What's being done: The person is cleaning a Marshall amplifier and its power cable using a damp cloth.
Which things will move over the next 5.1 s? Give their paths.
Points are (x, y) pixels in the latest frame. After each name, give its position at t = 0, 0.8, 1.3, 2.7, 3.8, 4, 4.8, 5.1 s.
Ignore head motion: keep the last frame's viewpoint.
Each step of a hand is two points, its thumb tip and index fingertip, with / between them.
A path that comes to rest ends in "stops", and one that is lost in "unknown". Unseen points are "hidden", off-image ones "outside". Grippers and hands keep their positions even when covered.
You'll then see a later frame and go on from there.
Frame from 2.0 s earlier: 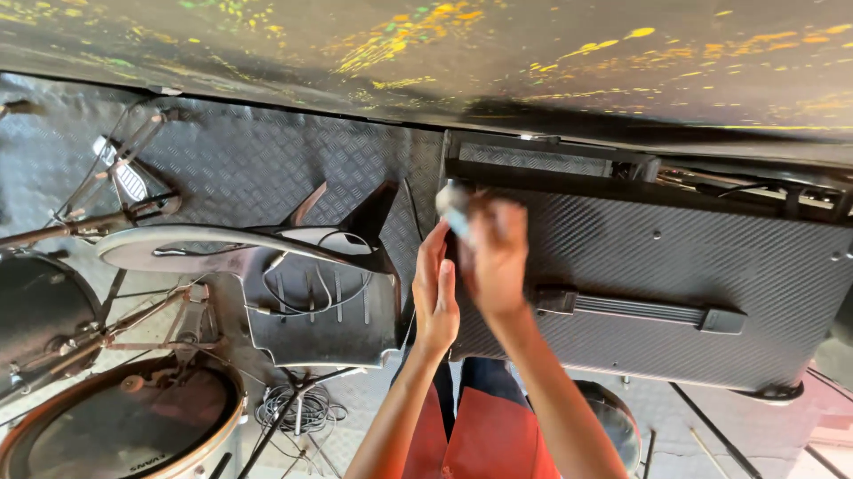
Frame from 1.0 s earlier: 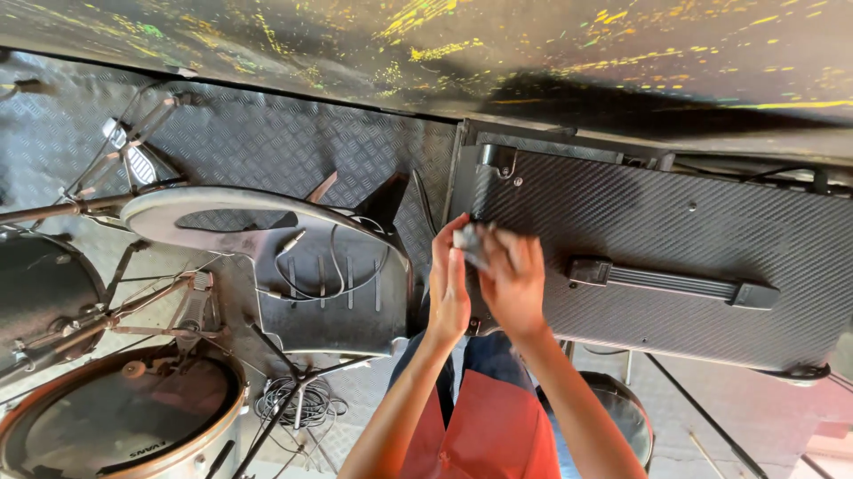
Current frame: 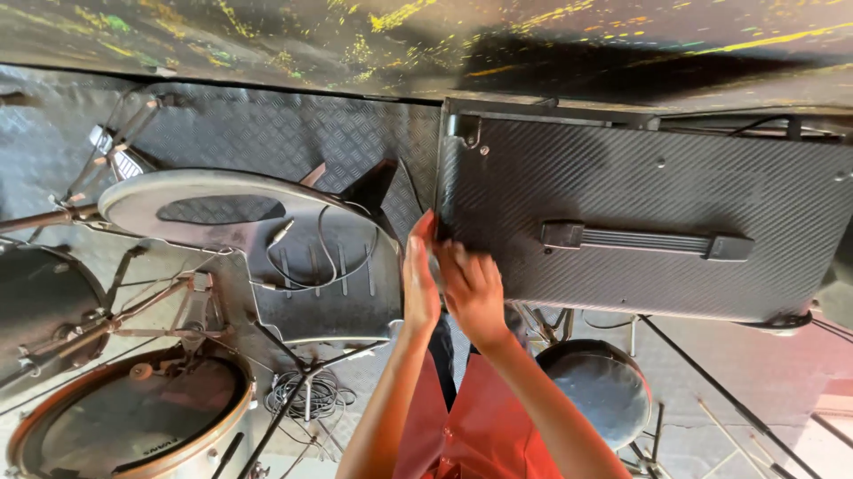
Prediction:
blue and white cloth: (521, 216) (603, 280) (529, 271) (551, 275) (631, 269) (592, 243) (540, 254) (593, 182)
left hand: (414, 239)/(430, 214) (559, 234)/(570, 215) (542, 236)/(572, 221) (528, 271)/(573, 220) (564, 247)/(567, 218) (565, 247)/(566, 217) (541, 252)/(548, 216) (554, 230)/(559, 192)
right hand: (447, 272)/(437, 248) (595, 277)/(615, 258) (520, 256)/(536, 249) (545, 263)/(552, 263) (617, 266)/(635, 246) (583, 240)/(593, 222) (536, 252)/(542, 234) (586, 178)/(598, 163)

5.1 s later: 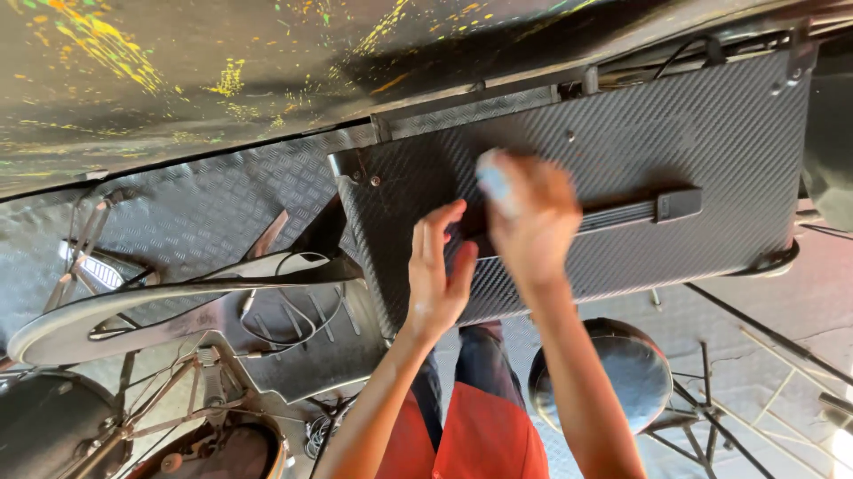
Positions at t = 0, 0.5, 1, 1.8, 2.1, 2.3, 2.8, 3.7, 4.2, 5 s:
blue and white cloth: (496, 184) (478, 184) (658, 141) (572, 108) (641, 150) (561, 216) (628, 203) (718, 212) (717, 187) (711, 143)
left hand: (473, 246)/(462, 206) (464, 223)/(443, 197) (505, 218)/(494, 198) (547, 211)/(536, 158) (558, 242)/(531, 162) (550, 260)/(526, 160) (540, 256)/(527, 165) (604, 255)/(612, 201) (661, 245)/(669, 199) (630, 223)/(608, 142)
right hand: (489, 181)/(492, 163) (493, 186)/(466, 169) (642, 148)/(662, 115) (576, 106)/(573, 81) (651, 154)/(645, 129) (558, 222)/(562, 214) (630, 216)/(641, 194) (698, 205)/(730, 184) (702, 180)/(719, 163) (719, 138)/(725, 146)

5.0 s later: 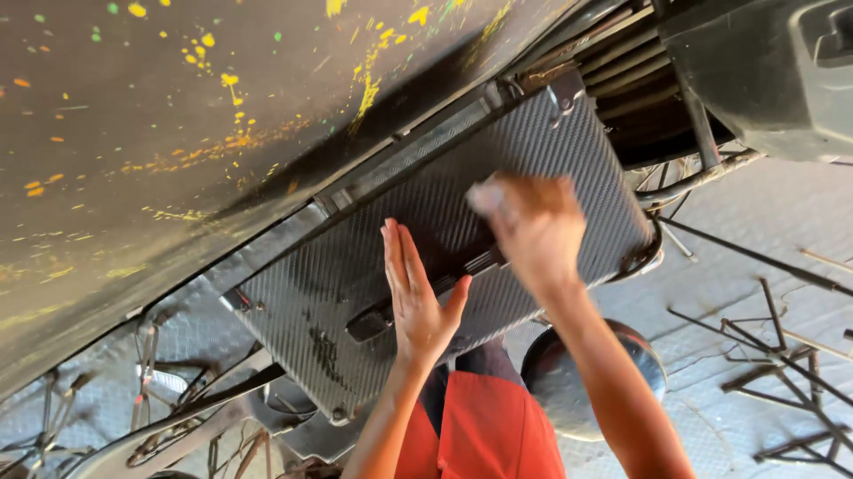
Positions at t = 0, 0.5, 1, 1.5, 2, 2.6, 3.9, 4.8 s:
blue and white cloth: (488, 202) (444, 199) (405, 243) (509, 118) (495, 151) (576, 91) (574, 198) (504, 283)
left hand: (468, 277)/(406, 227) (463, 282)/(391, 222) (452, 285)/(385, 223) (463, 291)/(398, 222) (532, 247)/(485, 154) (570, 232)/(518, 127) (532, 276)/(524, 162) (456, 293)/(478, 238)
right hand: (492, 196)/(500, 201) (450, 181)/(443, 179) (403, 235)/(406, 232) (501, 108)/(520, 105) (496, 144)/(499, 129) (563, 80)/(575, 60) (579, 188)/(587, 177) (516, 288)/(523, 304)

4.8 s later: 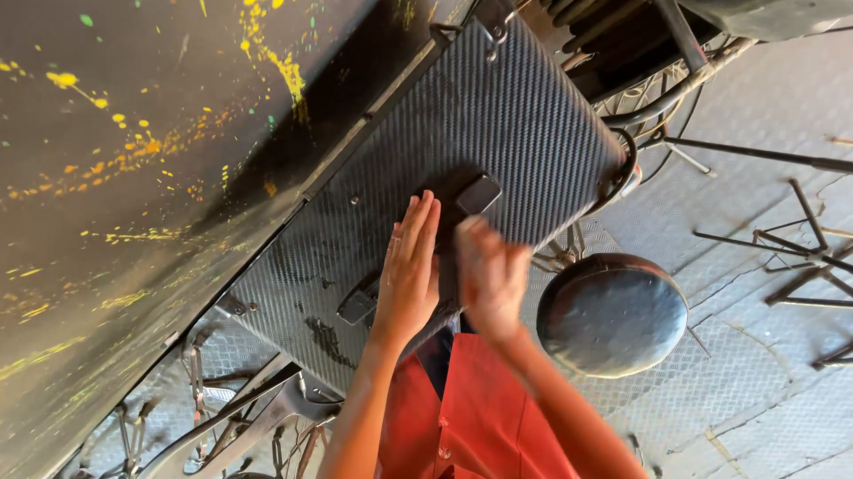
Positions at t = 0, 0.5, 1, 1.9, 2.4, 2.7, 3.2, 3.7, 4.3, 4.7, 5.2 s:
blue and white cloth: (469, 239) (449, 281) (433, 315) (537, 454) (647, 404) (654, 353) (656, 367) (682, 438) outside outside outside
round black padded stool: (612, 315) (612, 315) (612, 315) (612, 315) (612, 315) (612, 315) (614, 313) (675, 378) outside outside outside
left hand: (432, 260)/(438, 200) (421, 290)/(415, 241) (417, 370)/(396, 316) (538, 474)/(517, 441) (625, 435)/(614, 414) (614, 359)/(603, 345) (599, 328)/(533, 293) (669, 392)/(626, 339) outside/(735, 437) outside/(731, 453) outside
right hand: (482, 242)/(493, 256) (417, 333)/(409, 323) (444, 320)/(446, 300) (531, 469)/(545, 439) (659, 395)/(651, 386) (663, 336)/(676, 342) (650, 334)/(658, 335) (691, 410)/(689, 407) outside outside outside

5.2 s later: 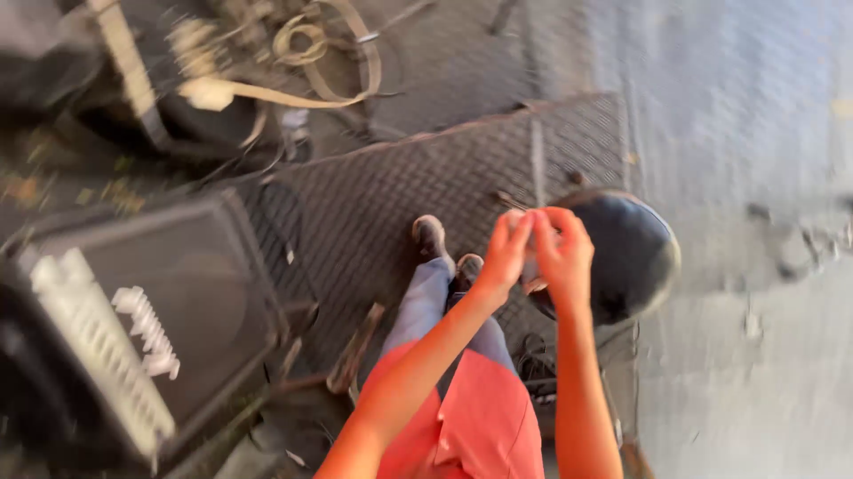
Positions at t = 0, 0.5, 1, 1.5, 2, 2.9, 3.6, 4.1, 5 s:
blue and white cloth: (532, 255) (247, 247) (164, 330) (153, 387) (226, 382) (278, 325) (200, 341) (214, 366) (217, 379)
left hand: (532, 217)/(531, 223) (215, 233)/(252, 239) (154, 315)/(167, 327) (162, 390)/(194, 370) (226, 386)/(236, 375) (275, 332)/(268, 337) (255, 341)/(248, 350) (243, 358)/(239, 364) (260, 364)/(258, 367)
right hand: (538, 220)/(537, 217) (244, 276)/(239, 238) (180, 345)/(178, 325) (158, 436)/(138, 416) (221, 403)/(223, 385) (283, 318)/(275, 317) (212, 333)/(193, 338) (215, 360)/(207, 371) (213, 374)/(206, 388)

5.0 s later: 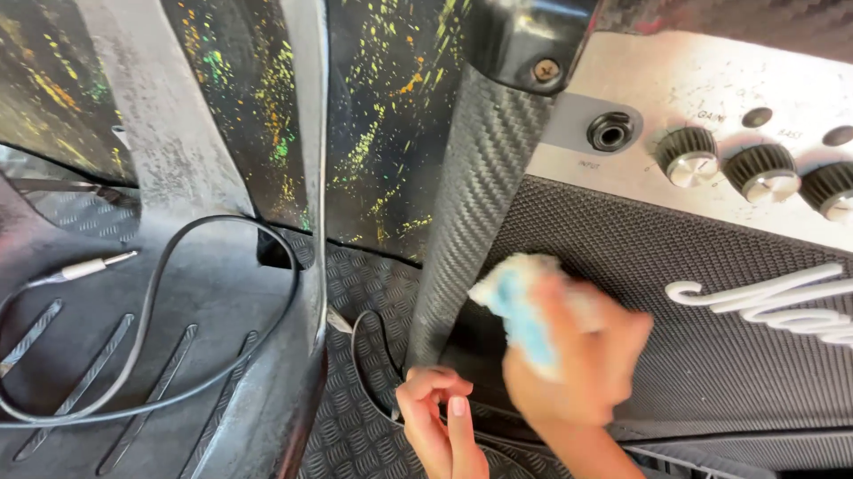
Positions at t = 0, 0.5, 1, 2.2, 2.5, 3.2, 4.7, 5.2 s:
blue and white cloth: (530, 306) (697, 433) (573, 396) (480, 382) (773, 395) (528, 376) (495, 331) (491, 333)
left hand: (463, 397)/(453, 379) (504, 422)/(501, 411) (568, 424)/(565, 408) (561, 436)/(556, 426) (557, 431)/(552, 419) (537, 412)/(533, 407) (454, 391)/(455, 379) (469, 390)/(474, 381)
right hand: (536, 296)/(544, 277) (692, 443)/(682, 417) (563, 397)/(560, 387) (497, 421)/(488, 393) (763, 394)/(838, 378) (531, 373)/(534, 388) (496, 295)/(503, 298) (486, 327)/(486, 307)

